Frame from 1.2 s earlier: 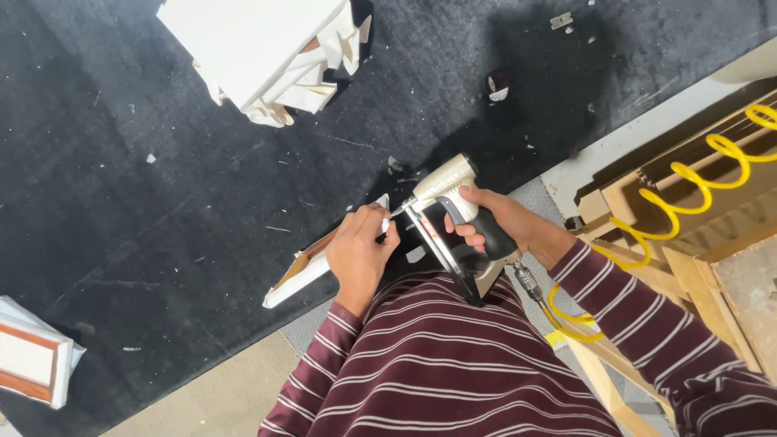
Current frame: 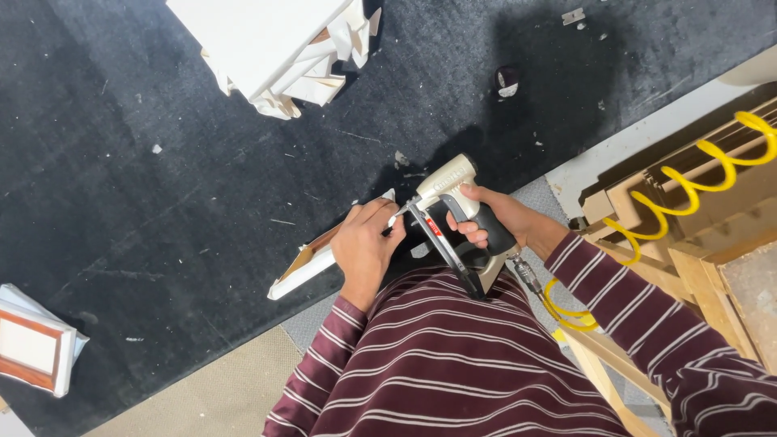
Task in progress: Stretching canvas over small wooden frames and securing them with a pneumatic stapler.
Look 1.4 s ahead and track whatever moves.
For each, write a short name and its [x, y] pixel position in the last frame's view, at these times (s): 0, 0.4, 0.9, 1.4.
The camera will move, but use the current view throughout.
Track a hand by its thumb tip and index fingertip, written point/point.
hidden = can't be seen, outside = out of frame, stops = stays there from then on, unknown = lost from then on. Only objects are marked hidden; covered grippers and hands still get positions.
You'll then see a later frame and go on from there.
small canvas-covered wooden frame: [325, 251] [324, 251] [370, 202] [368, 203]
cream and black pneumatic stapler: [458, 216] [457, 216] [478, 115] [493, 105]
left hand: [401, 214]/[398, 211] [403, 220]/[393, 200] [355, 228]/[346, 208] [347, 234]/[339, 213]
right hand: [461, 184]/[453, 224] [460, 184]/[453, 224] [469, 145]/[483, 114] [452, 131]/[455, 133]

